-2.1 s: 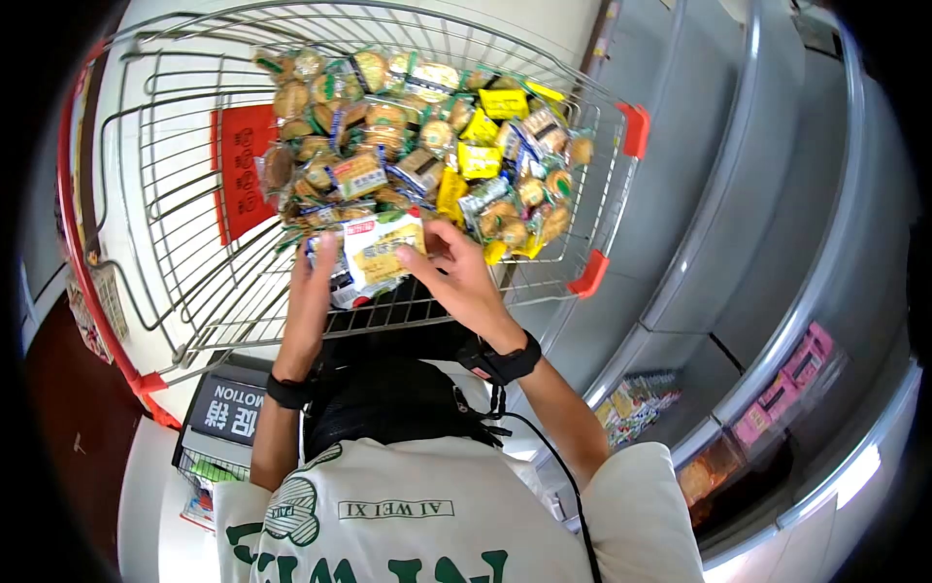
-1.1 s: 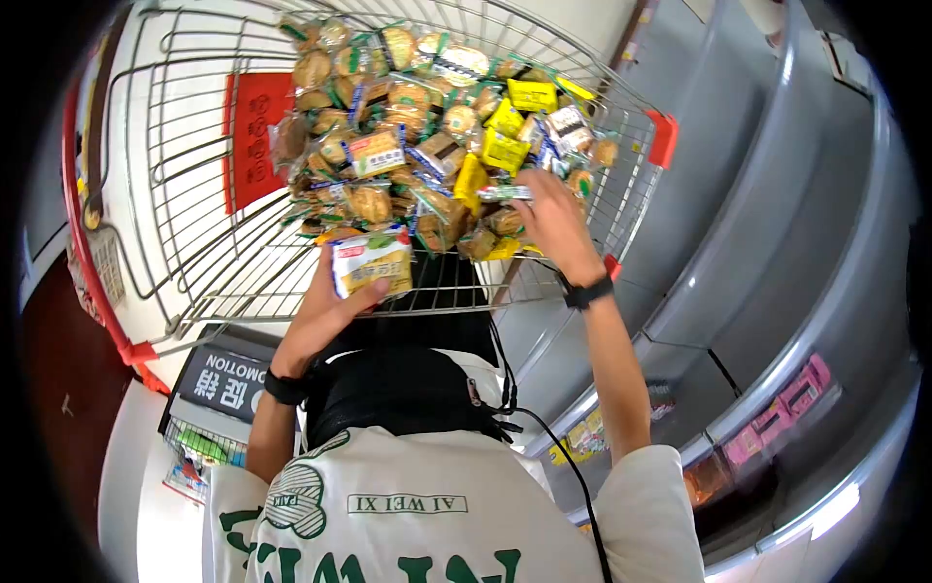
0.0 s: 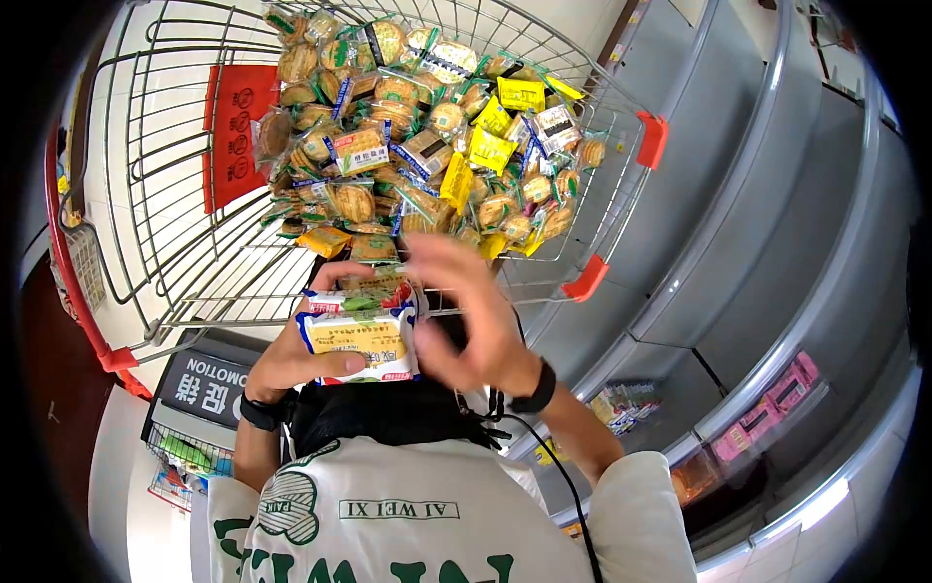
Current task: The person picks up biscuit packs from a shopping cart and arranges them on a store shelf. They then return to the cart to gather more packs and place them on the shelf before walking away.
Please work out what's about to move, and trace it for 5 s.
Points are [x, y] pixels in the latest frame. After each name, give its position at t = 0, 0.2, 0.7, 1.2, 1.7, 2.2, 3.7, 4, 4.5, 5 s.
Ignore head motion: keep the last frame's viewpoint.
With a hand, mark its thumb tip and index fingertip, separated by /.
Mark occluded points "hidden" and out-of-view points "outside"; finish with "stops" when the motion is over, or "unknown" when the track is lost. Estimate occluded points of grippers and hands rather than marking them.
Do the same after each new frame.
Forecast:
stack of white and yellow biscuit packs: [357, 313] [368, 307] [357, 303] [308, 293] [306, 350] [346, 333] [404, 304] [410, 305] [413, 309] [396, 315]
white and yellow biscuit pack: [358, 345] [351, 339] [342, 332] [291, 309] hidden hidden hidden hidden hidden hidden
white and yellow biscuit pack: hidden hidden hidden [485, 235] [324, 394] [350, 358] [396, 322] [403, 325] [406, 327] [394, 334]
left hand: [361, 365]/[358, 262] [354, 357]/[357, 276] [344, 351]/[342, 276] [301, 310]/[298, 255] [304, 410]/[314, 317] [339, 392]/[333, 297] [395, 353]/[373, 273] [406, 352]/[383, 274] [411, 357]/[387, 280] [396, 359]/[373, 278]
right hand: [420, 320]/[414, 263] [554, 164]/[560, 156] [543, 166]/[545, 155] [536, 236]/[542, 234] [366, 378]/[364, 373] [554, 194]/[586, 178] [523, 184]/[540, 180] [470, 201]/[511, 188] [450, 187]/[448, 193] [499, 193]/[525, 188]

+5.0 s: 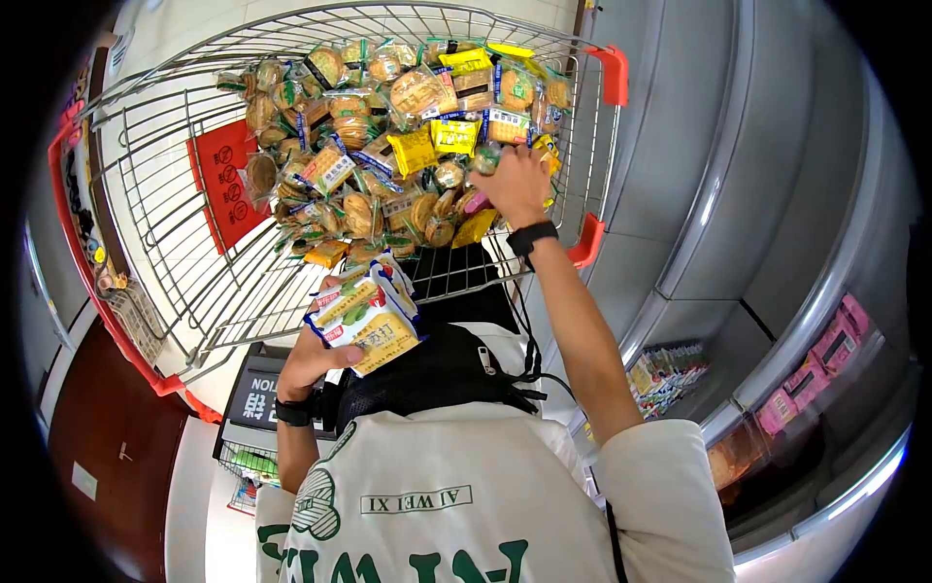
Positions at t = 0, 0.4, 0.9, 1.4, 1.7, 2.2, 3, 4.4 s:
stack of white and yellow biscuit packs: [366, 310] [355, 312] [357, 309] [356, 308] [342, 318] [341, 319] [317, 293] [425, 433]
white and yellow biscuit pack: [366, 328] [351, 331] [355, 326] [355, 327] [346, 337] [346, 337] [326, 297] [415, 440]
pair of white and yellow biscuit packs: hidden hidden hidden hidden hidden [429, 181] [364, 232] [491, 436]
left hand: [359, 350]/[349, 281] [347, 360]/[337, 294] [350, 353]/[338, 288] [347, 351]/[338, 285] [339, 363]/[327, 297] [338, 364]/[325, 297] [321, 306]/[318, 260] [404, 462]/[434, 396]
right hand: [472, 172]/[500, 160] [397, 204]/[412, 202] [425, 198]/[429, 184] [449, 168]/[451, 169] [434, 190]/[459, 158] [427, 196]/[449, 174] [381, 246]/[364, 202] [517, 440]/[505, 422]

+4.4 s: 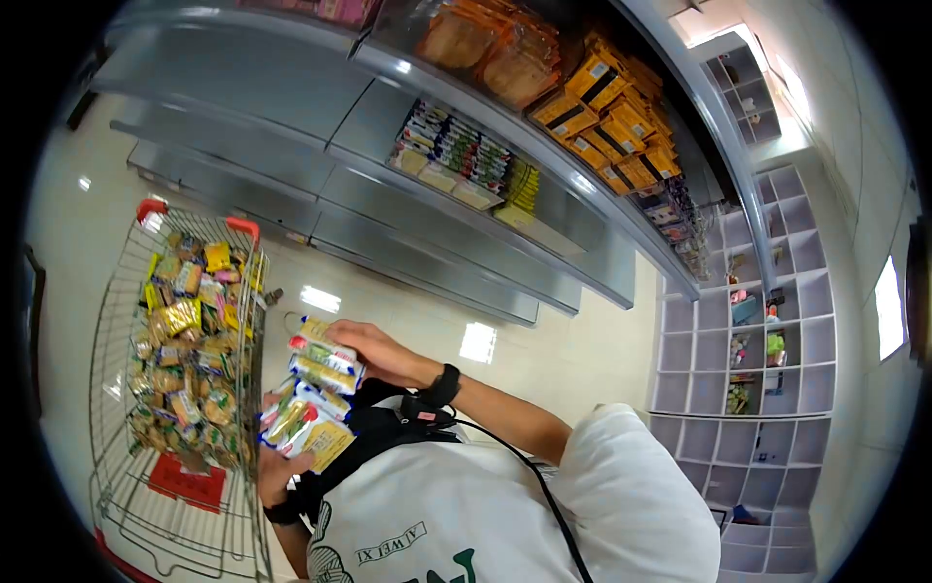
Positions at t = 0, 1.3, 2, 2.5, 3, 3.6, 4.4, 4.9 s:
stack of white and yellow biscuit packs: [303, 423] [388, 371] [391, 371] [386, 367] [382, 370] [389, 384] [400, 387] [392, 376]
white and yellow biscuit pack: [312, 436] [396, 376] [397, 375] [392, 371] [389, 375] [398, 390] [410, 393] [403, 383]
pair of white and yellow biscuit packs: [326, 357] [478, 112] [446, 84] [447, 89] hidden hidden hidden hidden
left hand: [311, 457]/[277, 398] [394, 382]/[379, 366] [397, 380]/[382, 365] [390, 378]/[377, 362] [384, 381]/[369, 365] [397, 399]/[376, 378] [411, 402]/[389, 382] [403, 395]/[369, 363]
right hand: [331, 328]/[319, 337] [477, 111]/[482, 110] [440, 83]/[447, 70] [444, 85]/[449, 82] [439, 95]/[443, 95] [440, 107]/[445, 92] [440, 93]/[450, 94] [469, 153]/[469, 123]

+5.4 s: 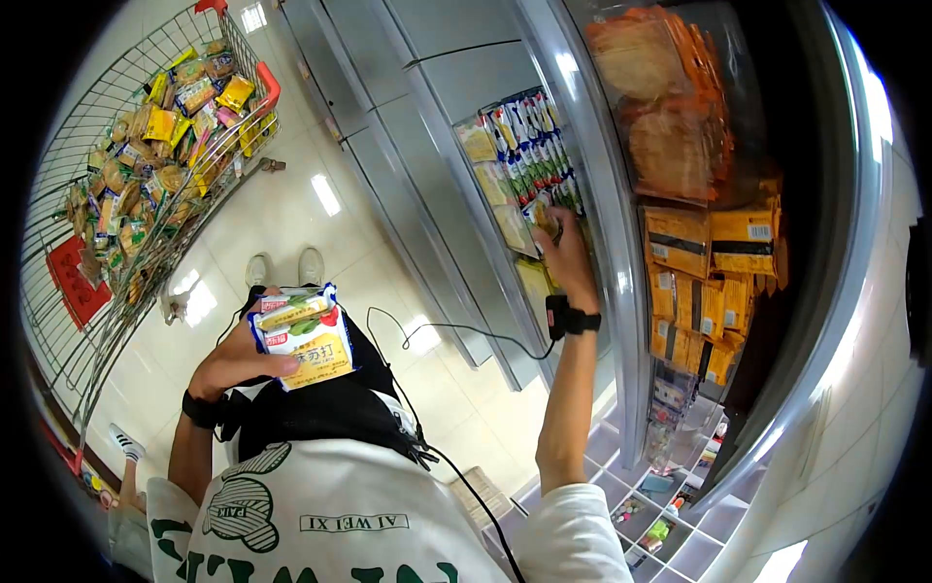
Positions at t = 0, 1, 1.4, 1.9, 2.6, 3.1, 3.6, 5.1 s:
stack of white and yellow biscuit packs: [300, 331] [324, 329] [339, 328] [339, 323] [389, 360] [431, 345] [462, 409] [515, 421]
white and yellow biscuit pack: [307, 347] [333, 345] [345, 344] hidden hidden hidden hidden hidden
white and yellow biscuit pack: [542, 216] [547, 217] [545, 223] [408, 348] [418, 400] [463, 360] [489, 413] [525, 438]
left hand: [298, 364]/[295, 295] [326, 367]/[317, 296] [332, 360]/[324, 294] [333, 361]/[332, 298] [370, 376]/[391, 319] [438, 331]/[438, 306] [510, 379]/[456, 334] [536, 170]/[528, 180]
right hand: [536, 231]/[549, 207] [540, 228]/[559, 201] [545, 237]/[566, 224] [406, 377]/[402, 329] [396, 402]/[414, 281] [474, 361]/[444, 311] [521, 417]/[472, 400] [555, 448]/[511, 388]

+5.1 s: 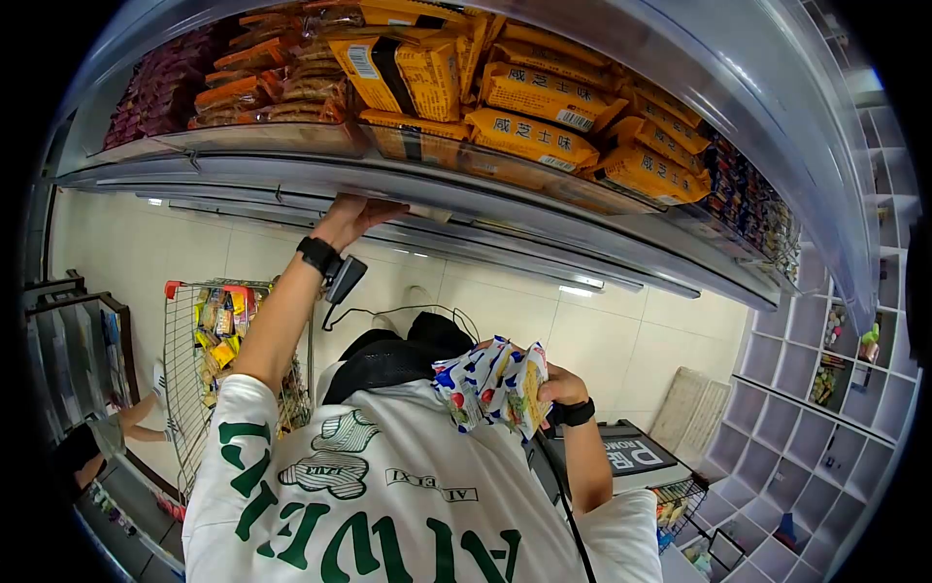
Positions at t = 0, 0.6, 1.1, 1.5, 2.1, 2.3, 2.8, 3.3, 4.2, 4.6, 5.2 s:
stack of white and yellow biscuit packs: [492, 385] [468, 329] [380, 250] [380, 234] [412, 233] [402, 188] [421, 152] [402, 163] [388, 170] stops
white and yellow biscuit pack: [530, 389] [517, 302] [421, 235] [394, 226] [422, 244] [412, 190] hidden hidden hidden hidden hidden
clear plastic bin of biscuit packs: hidden [373, 233] [356, 224] [360, 227] [361, 213] [359, 215] [362, 210] [367, 206] [373, 205] [374, 205] [380, 202]
left hand: [377, 176]/[391, 180] [350, 251]/[365, 252] [354, 243]/[361, 234] [352, 249]/[359, 251] [356, 256]/[350, 270] [354, 259]/[339, 272] [357, 258]/[341, 267] stops
right hand: [540, 395]/[492, 351] [523, 294]/[478, 289] [426, 222]/[401, 221] [388, 208]/[400, 221] [406, 257]/[432, 197] [395, 204]/[425, 149] [429, 165]/[427, 110] [416, 182]/[402, 126] [371, 203]/[367, 164] [386, 210]/[384, 172] [406, 187]/[417, 162]

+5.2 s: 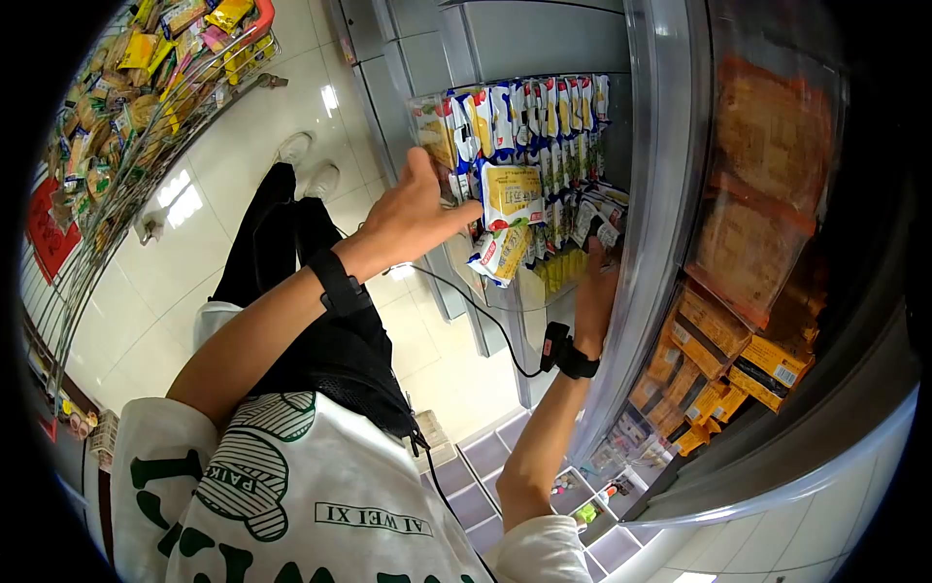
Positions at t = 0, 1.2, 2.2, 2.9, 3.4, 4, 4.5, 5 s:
stack of white and yellow biscuit packs: [600, 216] [595, 215] [595, 215] [599, 218] [602, 220] [590, 244] [583, 228] [583, 228]
left hand: [472, 203]/[428, 175] [475, 201]/[429, 173] [477, 179]/[437, 159] [579, 220]/[600, 174] [570, 236]/[589, 204] [563, 231]/[600, 178] [471, 292]/[481, 258] [109, 219]/[113, 221]
right hand: [583, 232]/[601, 219] [504, 271]/[543, 200] [547, 255]/[590, 230] [573, 232]/[613, 212] [572, 240]/[614, 215] [570, 251]/[606, 238] [488, 362]/[539, 317] [327, 251]/[317, 214]

